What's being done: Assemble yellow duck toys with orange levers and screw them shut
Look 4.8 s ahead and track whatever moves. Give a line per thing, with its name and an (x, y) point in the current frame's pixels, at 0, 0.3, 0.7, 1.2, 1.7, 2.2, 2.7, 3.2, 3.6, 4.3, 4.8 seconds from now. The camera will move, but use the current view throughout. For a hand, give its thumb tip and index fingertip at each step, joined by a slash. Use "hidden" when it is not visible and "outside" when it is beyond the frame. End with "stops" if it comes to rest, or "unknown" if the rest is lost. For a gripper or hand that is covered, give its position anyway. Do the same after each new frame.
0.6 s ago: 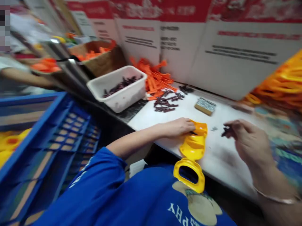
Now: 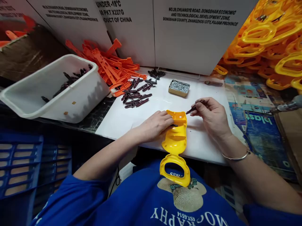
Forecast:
yellow duck shell half with handle: (176, 144) (177, 144) (177, 143) (179, 142) (180, 142) (179, 139) (179, 139) (179, 139) (179, 139) (178, 139) (178, 142)
dark brown plastic pin: (193, 109) (183, 115) (184, 115) (185, 116) (184, 115) (184, 112) (184, 113) (183, 113) stops
dark brown plastic pin: hidden hidden hidden hidden hidden (167, 102) (172, 107) (173, 107) (173, 109) (175, 108) (174, 111)
left hand: (172, 127)/(171, 127) (169, 127)/(171, 128) (169, 126)/(172, 128) (173, 125)/(174, 127) (178, 125)/(177, 126) (172, 104)/(168, 106) (175, 109)/(175, 108) (175, 110)/(176, 111) (175, 111)/(174, 114) (175, 113)/(175, 115) (170, 104)/(170, 103)
right hand: (194, 103)/(197, 104) (186, 112)/(187, 113) (187, 111)/(187, 115) (186, 113)/(186, 116) (183, 114)/(183, 117) (185, 114)/(184, 113) stops

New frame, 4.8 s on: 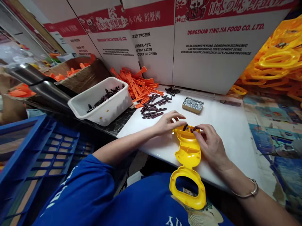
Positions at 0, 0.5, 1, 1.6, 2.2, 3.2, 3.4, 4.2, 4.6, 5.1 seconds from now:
yellow duck shell half with handle: (188, 157) (189, 153) (189, 153) (189, 153) (193, 154) (193, 154) (193, 154) (193, 154) (192, 154) (164, 136)
dark brown plastic pin: (194, 129) (195, 127) (195, 127) (196, 129) (189, 126) (189, 126) (190, 125) (192, 127) (191, 128) (165, 112)
dark brown plastic pin: (185, 127) (185, 127) (185, 127) (185, 127) (181, 126) (181, 128) (181, 128) (183, 129) (182, 129) (159, 114)
orange lever with grip: hidden hidden (154, 64) (214, 120) (209, 160) (203, 152) (199, 154) (192, 152) (192, 152) (167, 140)
left hand: (183, 119)/(184, 118) (161, 87)/(160, 90) (147, 48)/(139, 56) (196, 119)/(190, 109) (184, 133)/(184, 125) (183, 135)/(183, 127) (184, 136)/(184, 128) (182, 136)/(185, 129) (184, 139)/(184, 127) (170, 126)/(170, 123)
right hand: (196, 131)/(195, 129) (196, 130)/(196, 129) (198, 128)/(198, 127) (218, 133)/(214, 118) (210, 165)/(203, 151) (204, 155)/(197, 144) (200, 154)/(193, 141) (190, 163)/(189, 148) (190, 168)/(189, 151) (178, 141)/(173, 135)

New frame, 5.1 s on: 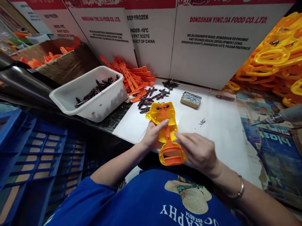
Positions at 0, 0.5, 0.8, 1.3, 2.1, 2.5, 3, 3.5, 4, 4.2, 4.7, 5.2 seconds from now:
yellow duck shell half with handle: (167, 131) (161, 127) (165, 132) (182, 142) (182, 145) (184, 144) (182, 148) (181, 146) (181, 149) (181, 149) (181, 148) (189, 136)
dark brown plastic pin: (167, 106) (165, 104) (169, 107) (190, 116) (192, 118) (195, 116) (194, 118) (192, 120) (194, 122) (194, 123) hidden hidden
dark brown plastic pin: (159, 108) (157, 105) (160, 108) (180, 115) (182, 117) (184, 115) (180, 118) (177, 123) (181, 127) (182, 128) (176, 122) hidden
orange lever with grip: (168, 134) (162, 131) (166, 135) (182, 145) (183, 148) (183, 145) (183, 150) (184, 152) (183, 155) (184, 155) (182, 152) (187, 138)
small dark metal spring: hidden hidden (181, 108) (186, 127) (185, 125) (186, 124) (182, 125) (185, 129) (187, 133) (187, 133) (183, 128) (186, 113)
left hand: (171, 120)/(170, 117) (165, 118)/(165, 114) (169, 120)/(169, 114) (190, 130)/(186, 119) (190, 133)/(183, 123) (193, 128)/(184, 118) (188, 132)/(173, 111) (180, 138)/(161, 117) (180, 140)/(165, 120) (179, 141)/(167, 120) (183, 135)/(177, 121) (189, 122)/(189, 117)
right hand: (179, 136)/(175, 130) (167, 97)/(167, 97) (179, 106)/(178, 103) (188, 125)/(188, 127) (187, 124)/(185, 125) (188, 122)/(188, 120) (186, 127)/(183, 129) (189, 129)/(185, 126) (187, 130)/(188, 127) (187, 130)/(188, 127) (190, 134)/(185, 127) outside

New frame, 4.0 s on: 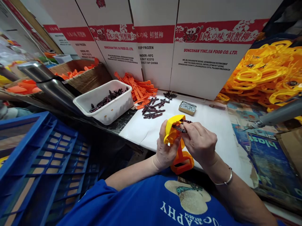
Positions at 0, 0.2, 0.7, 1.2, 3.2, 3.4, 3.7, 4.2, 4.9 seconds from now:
yellow duck shell half with handle: (177, 142) (177, 142) (176, 144) (184, 137) (185, 141) (182, 141) (182, 138) (186, 147) (190, 149)
dark brown plastic pin: (187, 122) (187, 122) hidden hidden (188, 115) (188, 114) (188, 112) (199, 119) (201, 123)
dark brown plastic pin: (177, 126) (178, 127) (173, 123) hidden (180, 115) (180, 114) (180, 112) (188, 117) hidden
orange lever with grip: (180, 149) (180, 149) (179, 149) (184, 139) (187, 142) (183, 142) (183, 140) (187, 149) (194, 181)
small dark metal spring: (182, 129) (182, 130) (179, 127) (183, 118) (185, 123) (184, 122) (184, 119) (192, 125) hidden
yellow duck shell half with dark round insert: hidden hidden hidden hidden (241, 125) (267, 135) outside (224, 150) (209, 152)
left hand: (177, 138)/(165, 121) (177, 139)/(166, 121) (179, 134)/(175, 124) (185, 126)/(185, 122) (177, 120)/(186, 121) (176, 121)/(186, 121) (175, 123)/(187, 123) (183, 129)/(191, 127) (199, 139)/(190, 123)
right hand: (181, 128)/(182, 125) (181, 128)/(182, 126) (184, 131)/(180, 126) (284, 111)/(279, 107) (237, 125)/(246, 123) (264, 128)/(264, 126) outside (233, 141)/(217, 137) (213, 146)/(206, 137)

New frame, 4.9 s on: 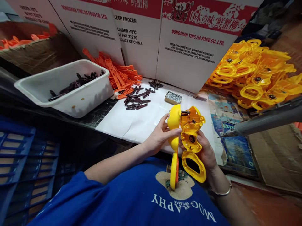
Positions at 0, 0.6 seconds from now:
left hand: (183, 130)/(175, 114) (190, 133)/(176, 112)

